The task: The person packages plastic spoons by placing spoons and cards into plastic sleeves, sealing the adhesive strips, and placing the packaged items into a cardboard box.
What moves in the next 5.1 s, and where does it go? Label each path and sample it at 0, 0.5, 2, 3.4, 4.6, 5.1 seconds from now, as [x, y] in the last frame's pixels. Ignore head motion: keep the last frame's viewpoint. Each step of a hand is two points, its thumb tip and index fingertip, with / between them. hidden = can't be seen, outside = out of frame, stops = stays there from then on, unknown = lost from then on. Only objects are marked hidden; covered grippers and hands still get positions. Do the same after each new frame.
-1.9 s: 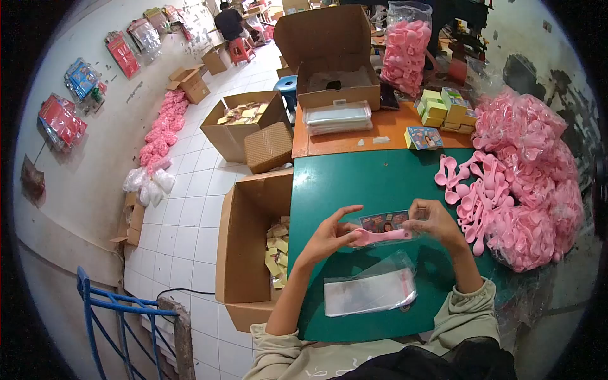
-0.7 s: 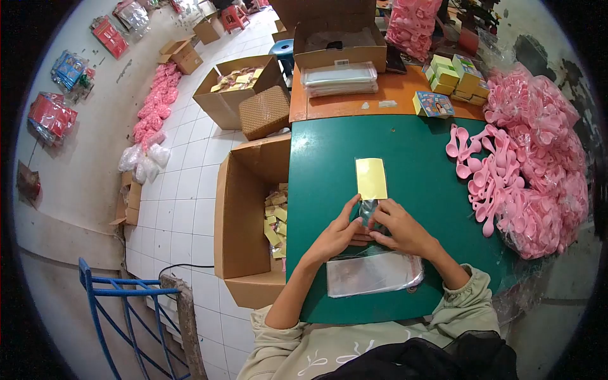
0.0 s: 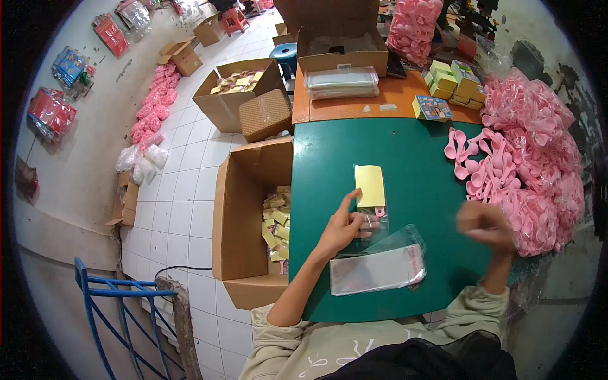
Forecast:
clear plastic sleeve: hidden hidden hidden [389, 256] [380, 241] [380, 242]
left hand: [363, 216]/[357, 191] [374, 218]/[375, 203] [361, 216]/[355, 196] [390, 242]/[391, 233] [389, 227]/[390, 221] [390, 228]/[392, 217]
right hand: [470, 239]/[472, 227] [459, 223]/[463, 200] [403, 202]/[401, 192] [562, 246]/[563, 227] [436, 197]/[441, 186] [423, 206]/[429, 195]

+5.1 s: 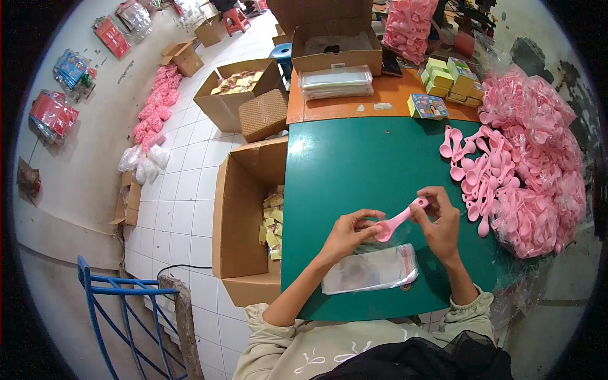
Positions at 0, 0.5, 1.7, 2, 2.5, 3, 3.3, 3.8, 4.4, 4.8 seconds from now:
clear plastic sleeve: [371, 241] [375, 219] [364, 176] [376, 189] [382, 239] [389, 239] [378, 230] [355, 234] [361, 252] [360, 260]
pink plastic spoon: [400, 218] [389, 203] [352, 192] [362, 201] [384, 238] [386, 246] [380, 231] [378, 249] [375, 267] [374, 276]
picture card with yellow back: hidden [432, 105] [424, 102] [411, 159] [403, 223] [391, 234] [373, 225] [353, 229] [359, 245] [359, 253]
left hand: [380, 227]/[382, 216] [376, 196]/[385, 210] [363, 147]/[377, 155] [376, 158]/[385, 167] [406, 212]/[401, 176] [361, 246]/[365, 213] [352, 252]/[343, 222] [346, 276]/[343, 249] [353, 280]/[354, 256] [353, 296]/[365, 290]
right hand: [413, 206]/[419, 194] [418, 191]/[416, 184] [445, 103]/[445, 99] [442, 148]/[440, 139] [411, 227]/[414, 213] [414, 236]/[421, 233] [392, 250]/[393, 229] [358, 287]/[359, 277] [417, 317]/[419, 308] [461, 295]/[467, 272]

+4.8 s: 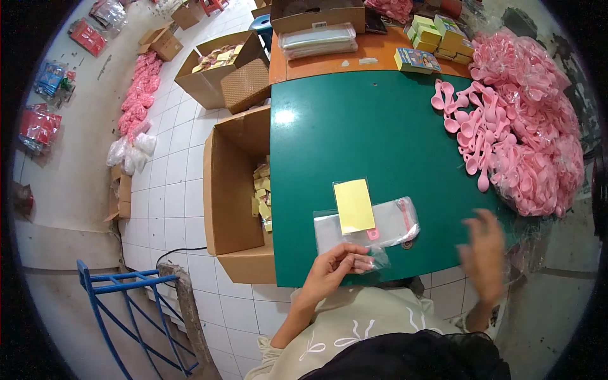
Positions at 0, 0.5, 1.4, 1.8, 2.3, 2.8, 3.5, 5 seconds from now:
clear plastic sleeve: [356, 215] [359, 232] [317, 219] [258, 177] hidden hidden hidden hidden
pink plastic spoon: [372, 233] [376, 254] [331, 247] hidden hidden hidden hidden hidden
picture card with yellow back: [354, 206] [358, 225] [317, 215] [262, 175] hidden hidden hidden hidden
left hand: [352, 256]/[364, 249] [351, 270]/[351, 262] [311, 249]/[301, 226] [295, 203]/[292, 192] [447, 261]/[448, 248] [428, 251]/[427, 219] [296, 222]/[301, 214] [383, 210]/[384, 201]
right hand: [467, 252]/[472, 227] [381, 264]/[385, 257] [427, 248]/[422, 229] [526, 176]/[526, 165] [503, 161]/[492, 181] [441, 240]/[441, 228] [574, 235]/[575, 231] [475, 111]/[483, 106]

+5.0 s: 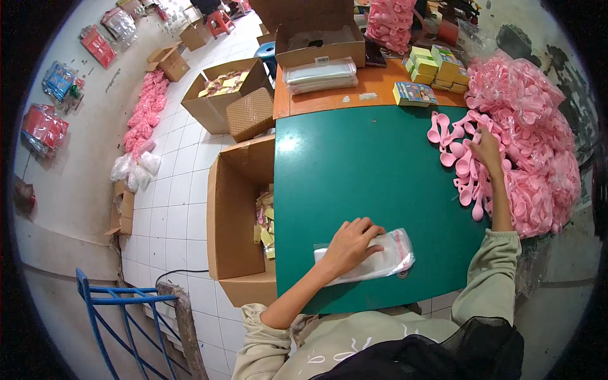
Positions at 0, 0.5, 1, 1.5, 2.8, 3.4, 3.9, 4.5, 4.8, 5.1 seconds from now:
clear plastic sleeve: [372, 256] [368, 253] [368, 257] [365, 276] [368, 263] [366, 263] [371, 235] [355, 154] [349, 151] [358, 166]
pink plastic spoon: hidden [507, 169] [417, 231] [411, 243] [411, 224] [406, 228] [396, 208] [344, 173] [337, 171] [345, 180]
left hand: [379, 243]/[380, 234] [372, 235]/[371, 229] [375, 241]/[374, 235] [373, 250]/[385, 238] [377, 241]/[378, 242] [375, 242]/[378, 244] [381, 206]/[389, 210] [346, 131]/[361, 135] [339, 130]/[355, 135] [359, 142]/[371, 149]
right hand: [470, 142]/[478, 136] [522, 164]/[524, 157] [429, 222]/[440, 213] [420, 234]/[428, 224] [436, 216]/[446, 211] [430, 219]/[441, 214] [416, 185]/[426, 180] [427, 86]/[427, 90] [430, 89]/[436, 92] [426, 92]/[424, 87]

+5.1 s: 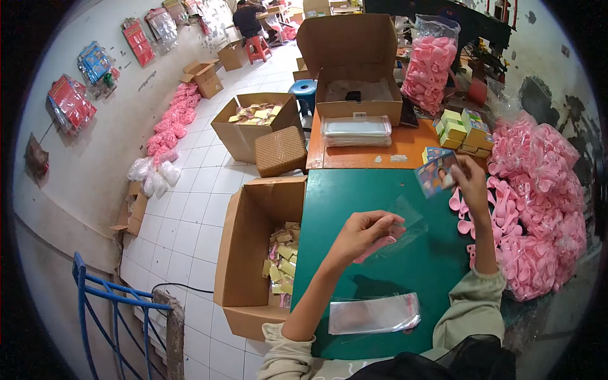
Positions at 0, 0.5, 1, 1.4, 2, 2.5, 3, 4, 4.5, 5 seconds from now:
clear plastic sleeve: [388, 237] [395, 291] [384, 311] [384, 323] [362, 302] [361, 306] [359, 310] stops
pink plastic spoon: [373, 248] [385, 292] [377, 315] [384, 330] [374, 317] [371, 323] [366, 326] stops
picture card with yellow back: [438, 175] [424, 273] [390, 305] [384, 319] [361, 297] [361, 301] stops
left hand: [392, 216]/[400, 221] [419, 268]/[421, 257] [364, 317]/[368, 278] [368, 331]/[373, 288] [347, 339]/[344, 315] [349, 340]/[347, 314] [347, 340]/[354, 323] [347, 339]/[345, 315] [337, 343]/[338, 321] [343, 339]/[342, 315]
right hand: [456, 167]/[455, 161] [432, 277]/[437, 268] [407, 307]/[417, 305] [402, 321]/[412, 319] [366, 350]/[366, 341] [359, 354]/[358, 349] [485, 340]/[491, 329] [355, 359]/[358, 354] [350, 357]/[351, 352] [370, 360]/[373, 355]

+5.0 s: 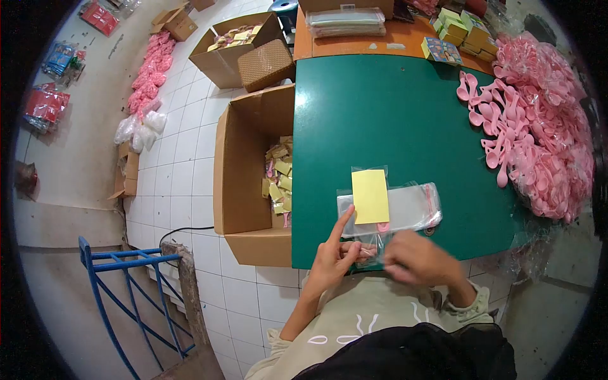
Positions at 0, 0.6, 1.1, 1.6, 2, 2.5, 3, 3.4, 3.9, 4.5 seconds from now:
clear plastic sleeve: [371, 206] [374, 206] [376, 208] [374, 209] [373, 207] [279, 140] hidden hidden hidden hidden
pink plastic spoon: [383, 226] [386, 226] [393, 232] [392, 233] [393, 231] [266, 141] hidden hidden hidden hidden
picture card with yellow back: [371, 197] [372, 197] [375, 203] [374, 205] [373, 203] [283, 137] hidden hidden hidden hidden
clear plastic sleeve: hidden hidden hidden hidden hidden [397, 207] [393, 201] [393, 186] [389, 205] [415, 150]
pink plastic spoon: hidden hidden hidden hidden hidden hidden [477, 128] [447, 182] [435, 178] [408, 162]
left hand: [357, 242]/[353, 211] [362, 244]/[376, 236] [370, 248]/[368, 242] [368, 239]/[360, 232] [369, 241]/[362, 210] [373, 190]/[366, 168] [401, 184]/[403, 172] [398, 172]/[397, 162] [408, 186]/[408, 173] [411, 126]/[419, 139]
right hand: [394, 268]/[397, 261] [484, 229]/[498, 202] [401, 238]/[401, 231] [401, 227]/[403, 225] [402, 225]/[400, 199] [491, 124]/[496, 116] [500, 145]/[497, 138] [472, 178]/[471, 168] [461, 172]/[461, 162] [451, 133]/[448, 129]

